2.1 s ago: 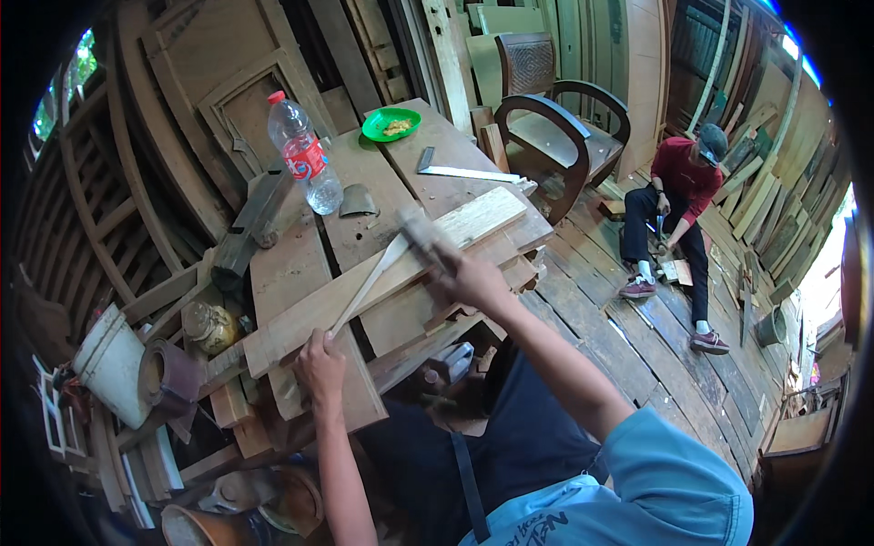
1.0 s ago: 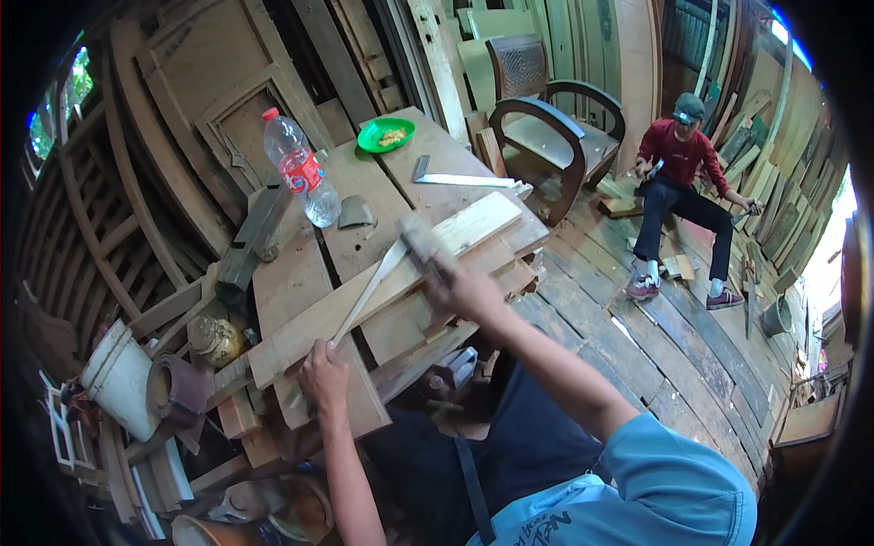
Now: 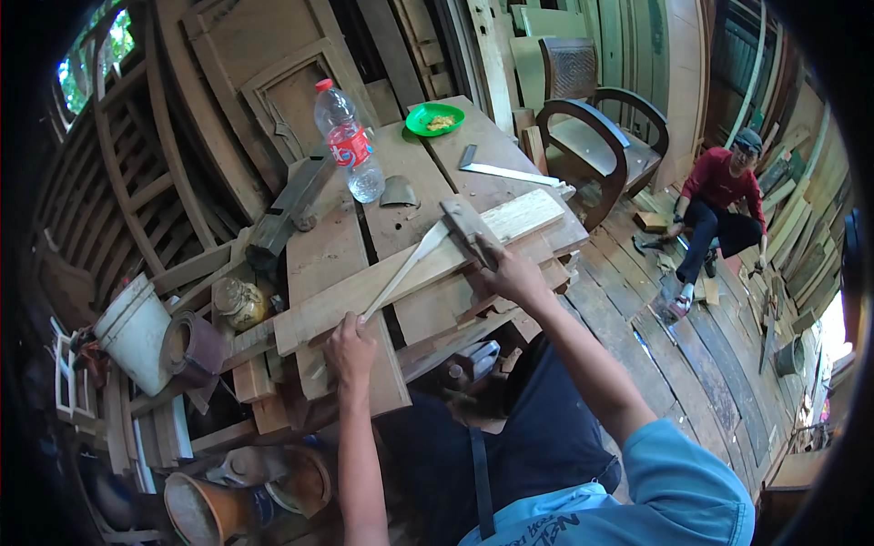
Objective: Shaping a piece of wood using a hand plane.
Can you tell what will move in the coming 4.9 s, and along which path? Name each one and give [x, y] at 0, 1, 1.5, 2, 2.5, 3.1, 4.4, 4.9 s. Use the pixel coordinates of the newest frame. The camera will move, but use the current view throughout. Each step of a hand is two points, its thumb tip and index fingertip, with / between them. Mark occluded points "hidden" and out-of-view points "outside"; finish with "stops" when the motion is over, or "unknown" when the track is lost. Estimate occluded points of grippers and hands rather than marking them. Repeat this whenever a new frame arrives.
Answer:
wooden sanding block with sandpaper: [472, 232] [454, 250] [442, 261] [457, 283] [466, 283] [426, 299] [471, 257] [468, 263]
left hand: [354, 323]/[351, 328] [349, 323]/[345, 329] [348, 324]/[345, 331] [349, 320]/[345, 326] [357, 318]/[352, 322] [371, 326]/[363, 329] [376, 329]/[372, 332] [374, 330]/[371, 331]
right hand: [466, 282]/[466, 254] [454, 298]/[452, 267] [445, 305]/[442, 278] [493, 307]/[459, 311] [482, 330]/[480, 300] [454, 338]/[469, 294] [488, 294]/[508, 276] [493, 290]/[515, 275]

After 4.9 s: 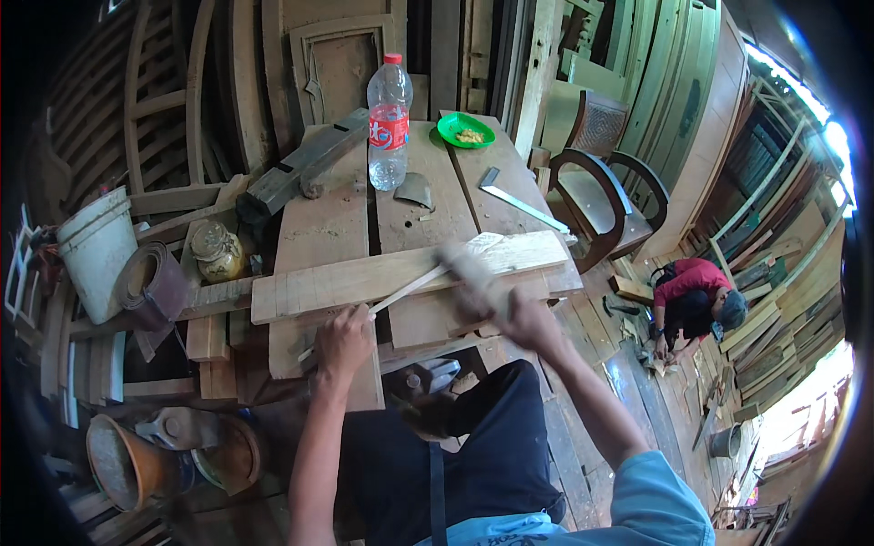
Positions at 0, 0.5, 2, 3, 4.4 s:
wooden sanding block with sandpaper: [475, 278] [462, 284] [456, 286] [448, 301] [463, 277]
right hand: [493, 312]/[515, 303] [476, 325]/[498, 310] [469, 317]/[495, 301] [481, 318]/[499, 302] [481, 312]/[499, 303]

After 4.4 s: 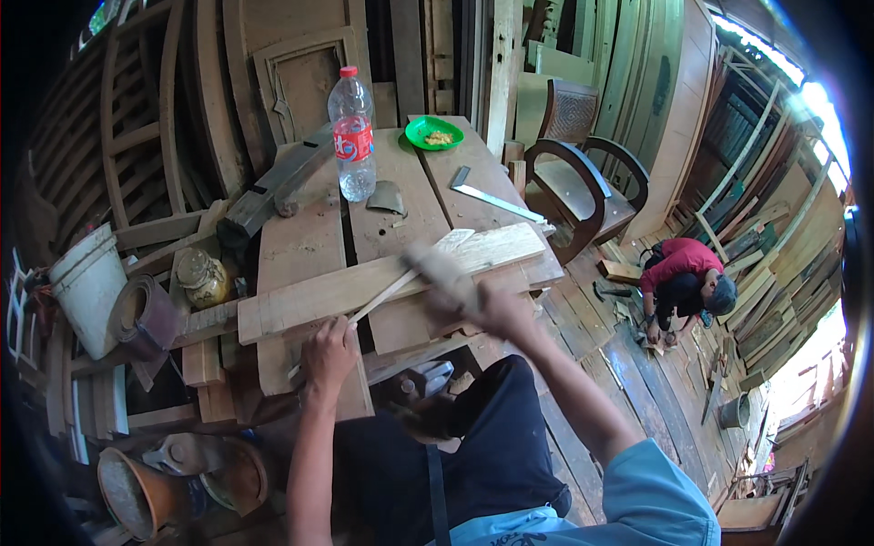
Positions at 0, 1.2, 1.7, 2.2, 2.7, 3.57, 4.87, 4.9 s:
wooden sanding block with sandpaper: [444, 278] [436, 282] [426, 308] [472, 257] [400, 326] [477, 310] [438, 342] [438, 342]
left hand: [352, 323]/[345, 328] [351, 324]/[344, 328] [352, 323]/[343, 329] [350, 321]/[341, 328] [346, 323]/[338, 329] [349, 321]/[339, 325] [407, 344]/[401, 303] [414, 349]/[407, 306]
right hand: [464, 312]/[483, 300] [448, 321]/[473, 302] [461, 325]/[478, 302] [466, 295]/[489, 282] [443, 344]/[458, 320] [504, 320]/[450, 336] [472, 347]/[430, 370] [469, 349]/[428, 374]

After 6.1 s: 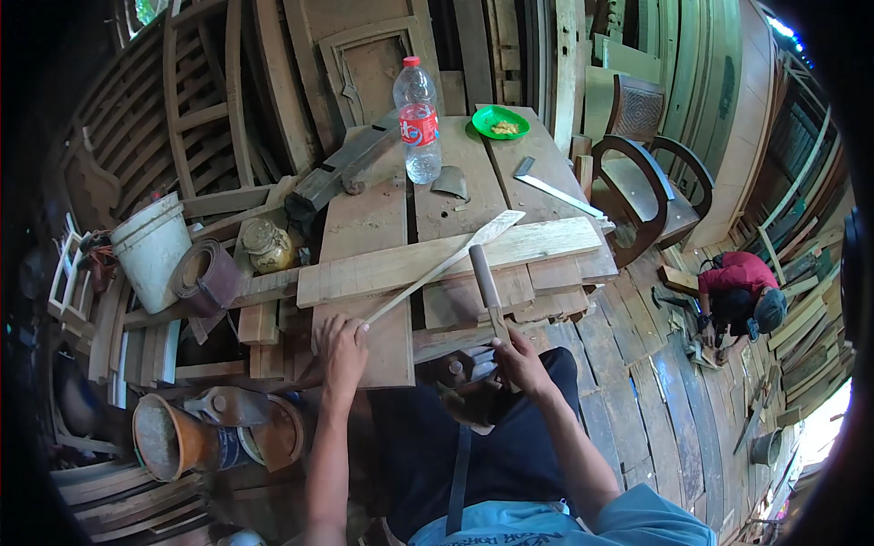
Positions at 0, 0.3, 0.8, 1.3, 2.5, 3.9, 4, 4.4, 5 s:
wooden sanding block with sandpaper: [492, 303] [461, 296] [463, 302] [526, 247] [545, 288] [519, 247] [512, 257] [473, 308] [499, 258]
thin pale wooden spatula: [419, 283] [435, 295] [443, 284] [422, 309] [466, 255] [460, 320] [463, 312] [456, 306] [458, 303]
left hand: [367, 327]/[360, 321] [389, 345]/[380, 348] [397, 331]/[389, 330] [361, 317]/[355, 315] [418, 324]/[413, 340] [433, 382]/[423, 384] [433, 382]/[422, 383] [430, 383]/[417, 376] [422, 375]/[410, 380]
right hand: [496, 339]/[495, 331] [480, 349]/[484, 304] [489, 349]/[484, 304] [530, 305]/[544, 264] [527, 333]/[544, 317] [536, 284]/[524, 260] [530, 296]/[518, 270] [527, 314]/[521, 300] [522, 295]/[518, 283]

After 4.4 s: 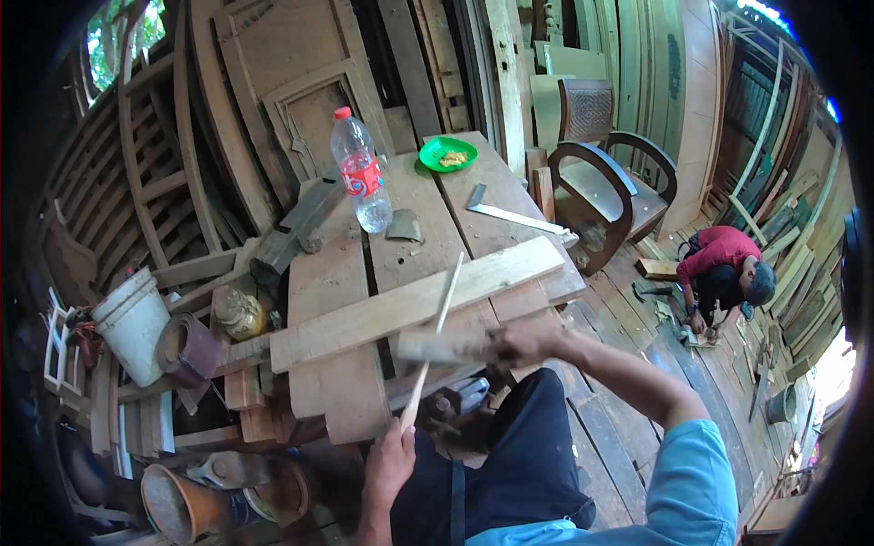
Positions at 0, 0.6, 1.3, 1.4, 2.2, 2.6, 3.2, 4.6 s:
wooden sanding block with sandpaper: [448, 347] [466, 294] [451, 306] [437, 331] [476, 282] [441, 311] [438, 303] [437, 317]
thin pale wooden spatula: [430, 348] [430, 346] [424, 350] [419, 356] [393, 325] stops
left hand: [415, 427]/[403, 422] [405, 422]/[395, 427] [396, 433]/[382, 436] [396, 431]/[379, 435] [356, 367]/[336, 357] [364, 364]/[342, 352] [362, 361]/[339, 349] [363, 364]/[340, 358]
right hand: [503, 344]/[496, 330] [495, 327]/[490, 315] [484, 330]/[470, 308] [481, 342]/[462, 317] [468, 325]/[469, 299] [459, 340]/[453, 308] [457, 346]/[453, 313] [462, 337]/[463, 313]

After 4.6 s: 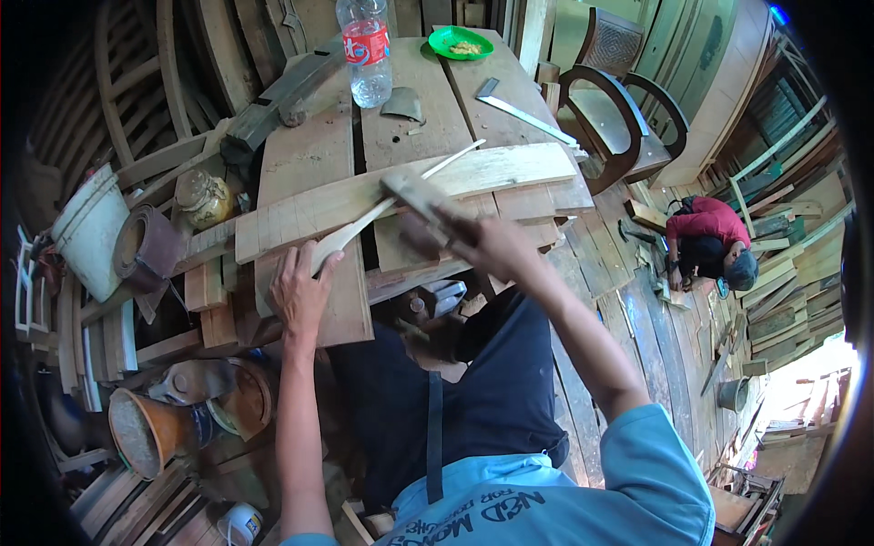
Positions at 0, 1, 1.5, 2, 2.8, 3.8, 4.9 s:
wooden sanding block with sandpaper: [429, 206] [448, 194] [481, 176] [431, 192] [480, 167] [481, 176] [441, 192]
right hand: [456, 232]/[458, 205] [474, 225]/[471, 190] [465, 208]/[466, 176] [459, 227]/[457, 193] [465, 207]/[470, 177] [481, 220]/[480, 180] [451, 237]/[447, 187]

